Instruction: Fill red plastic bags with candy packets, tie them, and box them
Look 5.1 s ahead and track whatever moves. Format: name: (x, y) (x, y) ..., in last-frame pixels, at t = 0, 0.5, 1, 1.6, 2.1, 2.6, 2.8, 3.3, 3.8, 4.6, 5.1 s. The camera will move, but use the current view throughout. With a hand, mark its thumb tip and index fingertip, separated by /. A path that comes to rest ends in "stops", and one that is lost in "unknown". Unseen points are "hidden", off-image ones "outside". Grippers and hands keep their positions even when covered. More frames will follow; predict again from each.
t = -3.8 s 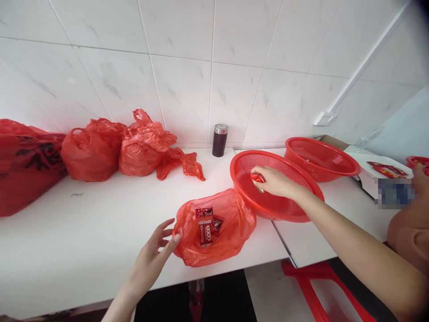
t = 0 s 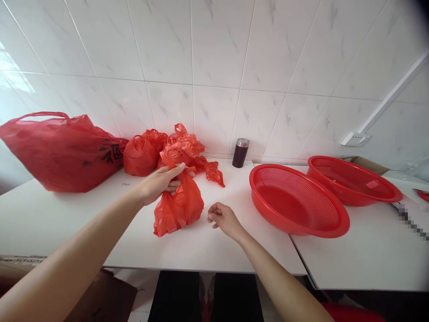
red plastic bag: (179, 204) (165, 201) (189, 205) (195, 207) (205, 209) (195, 211) (203, 214) (206, 206) (203, 205) (200, 204) (140, 188)
left hand: (185, 164)/(191, 177) (153, 164)/(157, 175) (192, 169)/(192, 185) (203, 192)/(206, 194) (195, 189)/(201, 191) (182, 186)/(186, 193) (191, 193)/(193, 198) (192, 194)/(189, 198) (181, 196)/(184, 201) (203, 195)/(197, 199) (147, 177)/(140, 182)
right hand: (209, 216)/(210, 214) (196, 216)/(193, 216) (226, 192)/(219, 187) (211, 186)/(204, 177) (214, 186)/(215, 193) (205, 199)/(213, 197) (214, 202)/(217, 201) (221, 199)/(223, 198) (220, 195)/(228, 197) (227, 190)/(233, 184) (217, 185)/(215, 180)

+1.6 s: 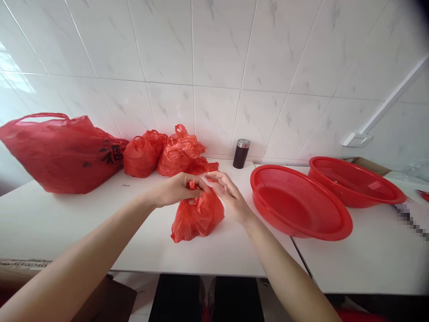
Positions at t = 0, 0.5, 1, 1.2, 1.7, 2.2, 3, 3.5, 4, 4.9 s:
red plastic bag: (197, 215) (207, 215) (196, 215) (204, 218) (206, 209) (204, 208) (201, 208) (140, 191) (75, 220) (73, 218)
red plastic bag: (211, 167) (211, 167) (211, 167) (211, 167) (211, 167) (211, 167) (211, 167) (211, 172) (215, 165) (223, 180)
left hand: (204, 196)/(207, 198) (196, 193)/(201, 194) (183, 189)/(187, 196) (192, 196)/(193, 201) (193, 196)/(190, 200) (182, 198)/(184, 203) (204, 198)/(198, 202) (147, 180)/(141, 184) (99, 192)/(85, 187) (206, 188)/(202, 204)
right hand: (213, 190)/(205, 181) (215, 190)/(216, 197) (206, 202)/(213, 200) (215, 205)/(218, 204) (222, 201)/(224, 201) (221, 198)/(229, 199) (228, 193)/(234, 187) (218, 187)/(216, 182) (224, 175)/(223, 179) (219, 192)/(223, 184)

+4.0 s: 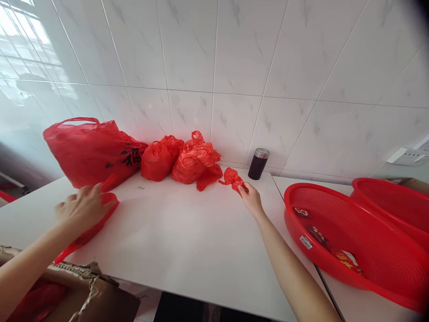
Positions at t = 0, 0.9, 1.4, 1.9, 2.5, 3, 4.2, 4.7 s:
red plastic bag: (90, 224) (79, 221) stops
red plastic bag: (233, 179) (237, 208) (230, 226) (232, 221) (237, 241) (251, 290) (264, 274) (260, 262)
dark brown candy packets: (311, 226) (311, 226) (311, 226) (311, 226) (311, 226) (311, 226) (269, 271) (252, 254)
left hand: (116, 194)/(105, 188) (221, 203)/(215, 220) (195, 208)/(188, 206) (192, 213)/(198, 209) (195, 224)/(209, 214) (213, 243)/(218, 237) (230, 264)/(226, 217) (227, 259)/(229, 217)
right hand: (239, 186)/(238, 190) (237, 211)/(242, 202) (264, 218)/(262, 212) (267, 231)/(264, 232) (253, 246)/(245, 239) (346, 267)/(342, 261) (274, 262)/(269, 255) (285, 242)/(266, 231)

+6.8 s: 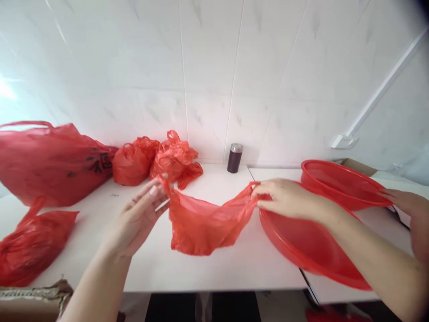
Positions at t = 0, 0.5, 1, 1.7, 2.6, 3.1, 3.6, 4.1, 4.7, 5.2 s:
red plastic bag: (206, 223) (195, 223) (187, 221) (186, 218) (192, 227) (193, 218) (200, 214) (202, 214) (198, 217) (205, 215)
left hand: (158, 185)/(166, 177) (159, 188)/(158, 199) (196, 189)/(199, 164) (189, 172)/(193, 183) (189, 199)/(201, 189) (173, 211)/(179, 207) (181, 207)/(185, 207) (183, 207)/(187, 206) (169, 213)/(171, 223) (202, 211)/(206, 203)

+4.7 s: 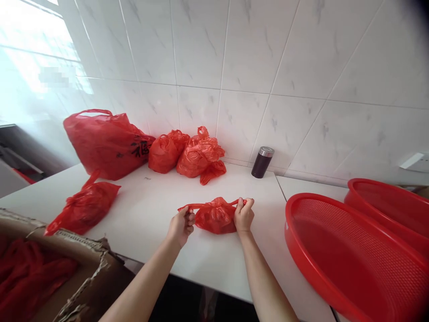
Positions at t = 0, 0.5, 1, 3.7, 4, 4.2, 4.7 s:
red plastic bag: (217, 216) (225, 217) (134, 209) hidden (126, 199) stops
red plastic bag: (212, 172) (212, 172) (212, 172) (212, 172) (212, 172) (212, 172) (229, 206)
left hand: (191, 205)/(191, 215) (223, 212)/(228, 204) (149, 184)/(146, 188) unknown
right hand: (241, 199)/(241, 202) (243, 200)/(244, 203) (240, 199)/(243, 196) outside (387, 311)/(381, 303) (318, 251)/(318, 245) (248, 214)/(249, 204)

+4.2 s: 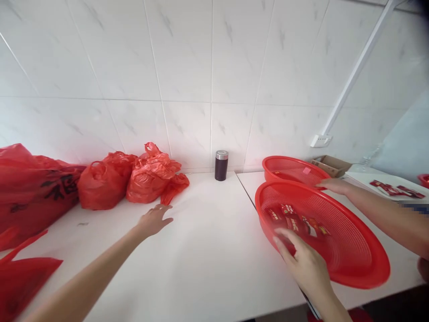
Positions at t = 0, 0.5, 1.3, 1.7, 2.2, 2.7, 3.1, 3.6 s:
red plastic bag: (175, 187) (199, 220) (185, 240) (190, 233) (195, 239) (192, 250) (193, 249) (206, 265)
left hand: (169, 218)/(170, 207) (191, 244)/(195, 242) (158, 239)/(157, 236) (162, 250)/(168, 238) (165, 238)/(166, 237) (145, 250)/(147, 239) (153, 267)/(164, 238) (179, 267)/(191, 239)
right hand: (275, 238)/(275, 231) (213, 228)/(212, 215) (209, 207)/(212, 210) (197, 237)/(191, 228) (203, 237)/(193, 229) (225, 272)/(201, 241) (223, 267)/(205, 231) (232, 241)/(218, 221)

